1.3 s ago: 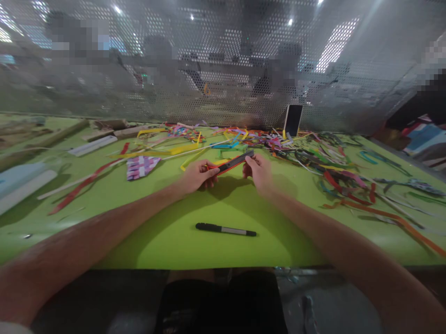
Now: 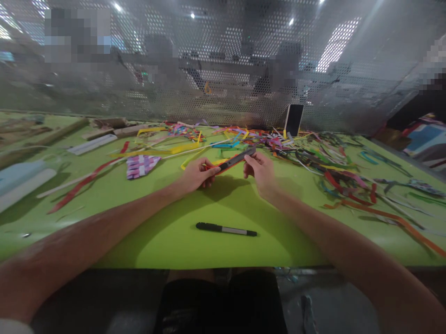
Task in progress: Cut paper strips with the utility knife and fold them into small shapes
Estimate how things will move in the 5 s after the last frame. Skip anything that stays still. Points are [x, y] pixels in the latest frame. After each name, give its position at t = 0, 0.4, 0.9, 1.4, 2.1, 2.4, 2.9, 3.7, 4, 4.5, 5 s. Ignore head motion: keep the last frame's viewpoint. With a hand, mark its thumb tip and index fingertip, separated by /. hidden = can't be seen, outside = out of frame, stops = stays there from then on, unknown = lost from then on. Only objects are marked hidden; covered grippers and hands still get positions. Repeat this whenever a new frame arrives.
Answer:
left hand: [221, 169]/[213, 170] [221, 169]/[211, 171] [222, 170]/[206, 174] [224, 174]/[214, 180] [223, 175]/[217, 181] [222, 175]/[215, 180] [220, 177]/[221, 179] [220, 178]/[221, 182] [220, 181]/[222, 182] [219, 181]/[221, 184] [221, 182]/[224, 177]
right hand: [242, 152]/[244, 162] [240, 153]/[244, 163] [236, 157]/[240, 166] [229, 161]/[234, 169] [229, 161]/[233, 168] [226, 162]/[231, 168] [230, 164]/[235, 168] [230, 164]/[234, 170] [227, 164]/[236, 169] [229, 163]/[235, 169] [220, 171]/[231, 171]

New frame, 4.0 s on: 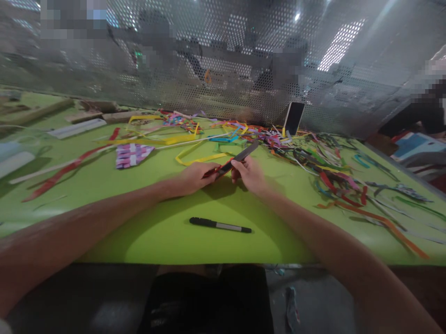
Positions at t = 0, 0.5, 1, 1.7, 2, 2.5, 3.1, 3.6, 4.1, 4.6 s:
red utility knife: [231, 163] [232, 163] [230, 163] [232, 161] [232, 162] [231, 161] [249, 152] [274, 139] [273, 135] [259, 154]
yellow paper strip: [178, 160] [178, 160] [178, 160] [178, 160] [178, 160] [178, 160] [195, 156] [179, 141] [183, 147] [173, 150]
left hand: [217, 176]/[218, 177] [216, 176]/[218, 179] [218, 177]/[221, 172] [220, 177]/[219, 177] [219, 176]/[219, 177] [219, 176]/[216, 178] [208, 159]/[207, 163] [195, 155]/[197, 157] [189, 150]/[187, 149] [202, 160]/[204, 163]
right hand: [226, 158]/[233, 165] [227, 158]/[233, 165] [217, 166]/[229, 166] [217, 162]/[228, 169] [216, 166]/[229, 166] [218, 164]/[228, 168] [237, 150]/[243, 155] [261, 139]/[265, 141] [262, 141]/[268, 139] [252, 152]/[257, 157]

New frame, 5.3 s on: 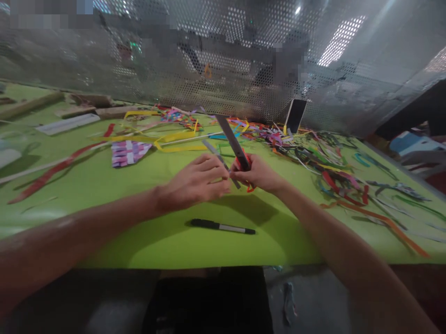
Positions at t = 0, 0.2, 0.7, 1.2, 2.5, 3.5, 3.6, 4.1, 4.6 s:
red utility knife: [239, 153] [231, 167] [239, 165] [256, 168] [241, 183] [240, 184] stops
gray paper strip: [220, 161] [200, 162] [171, 171] [161, 178] [163, 172] [159, 173] stops
left hand: [229, 187]/[226, 187] [229, 189]/[231, 195] [219, 179]/[226, 176] [218, 178]/[219, 182] [215, 195]/[219, 198] stops
right hand: [227, 177]/[237, 172] [222, 186]/[232, 180] [226, 157]/[233, 169] [251, 170]/[249, 169] [229, 188]/[226, 193] [228, 189]/[225, 197] stops

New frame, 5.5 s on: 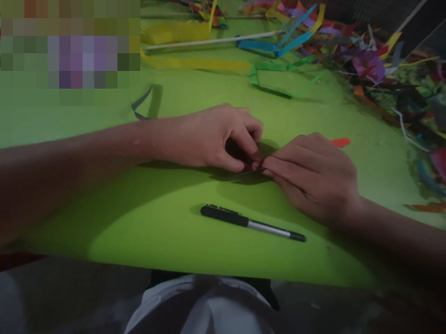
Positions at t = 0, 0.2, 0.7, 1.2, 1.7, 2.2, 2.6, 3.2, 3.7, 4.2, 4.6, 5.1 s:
red utility knife: [294, 161] [294, 161] [294, 161] [292, 161] [292, 163] [291, 165] [291, 165] [315, 163] [307, 158] [315, 157] stops
gray paper strip: [137, 113] [137, 113] [137, 113] [138, 113] [140, 114] [141, 116] [127, 107] [141, 112] [139, 113] [136, 113] [133, 113] [140, 116]
left hand: [249, 165]/[250, 174] [250, 165]/[253, 172] [249, 166]/[252, 174] [250, 166]/[253, 174] [252, 165]/[250, 176] [253, 164]/[252, 174] [256, 153]/[254, 156] [251, 157]/[251, 159] [258, 162]/[251, 164] [259, 161]/[252, 167] stops
right hand: [264, 163]/[261, 168] [263, 165]/[262, 168] [266, 164]/[260, 169] [263, 165]/[259, 170] [265, 164]/[260, 168] [264, 164]/[256, 168] [265, 165]/[257, 168] [279, 161]/[270, 168] [279, 160]/[265, 164] [288, 160]/[271, 167] stops

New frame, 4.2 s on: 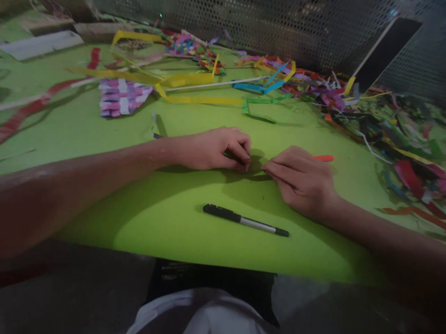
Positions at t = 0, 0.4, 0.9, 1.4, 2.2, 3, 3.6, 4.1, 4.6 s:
red utility knife: [289, 166] [288, 167] [290, 168] [291, 166] [291, 168] [294, 168] [296, 168] [297, 168] [312, 152]
gray paper strip: [157, 135] [156, 136] [161, 137] [165, 137] [163, 137] [238, 153] [209, 134] [190, 122] [195, 132]
left hand: [248, 170]/[243, 176] [247, 171]/[244, 177] [246, 171]/[244, 177] [246, 167]/[242, 176] [253, 163]/[246, 165] [272, 132]/[252, 127] unknown
right hand: [270, 169]/[257, 175] [269, 170]/[258, 177] [270, 169]/[258, 178] [274, 170]/[257, 176] [273, 169]/[258, 175] [269, 168]/[259, 177] [265, 168]/[253, 173] [264, 166]/[257, 170] [257, 137]/[260, 136]

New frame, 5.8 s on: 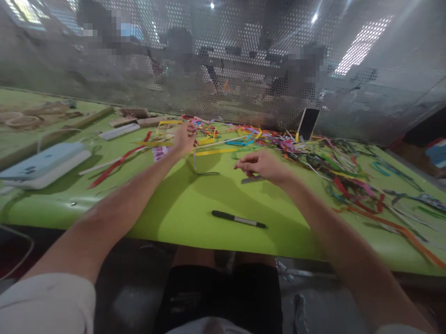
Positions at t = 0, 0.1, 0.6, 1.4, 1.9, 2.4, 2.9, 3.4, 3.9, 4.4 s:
gray paper strip: [196, 171] [198, 165] [234, 166] [231, 160] [201, 177] [208, 180] [230, 166] [235, 167] stops
left hand: [202, 128]/[200, 125] [210, 131]/[207, 127] [235, 169]/[229, 172] [225, 167]/[225, 166] [227, 159]/[236, 147] [236, 165]/[227, 173] [235, 153]/[233, 162] [240, 167]/[230, 174] [237, 163]/[234, 170] [235, 167]/[232, 173]
right hand: [235, 167]/[236, 172] [235, 164]/[236, 168] [233, 164]/[238, 167] [237, 157]/[240, 166] [234, 159]/[235, 162] [235, 163]/[233, 166] [229, 172]/[231, 170] [236, 167]/[234, 168] [235, 168]/[232, 156] [234, 166]/[231, 166]

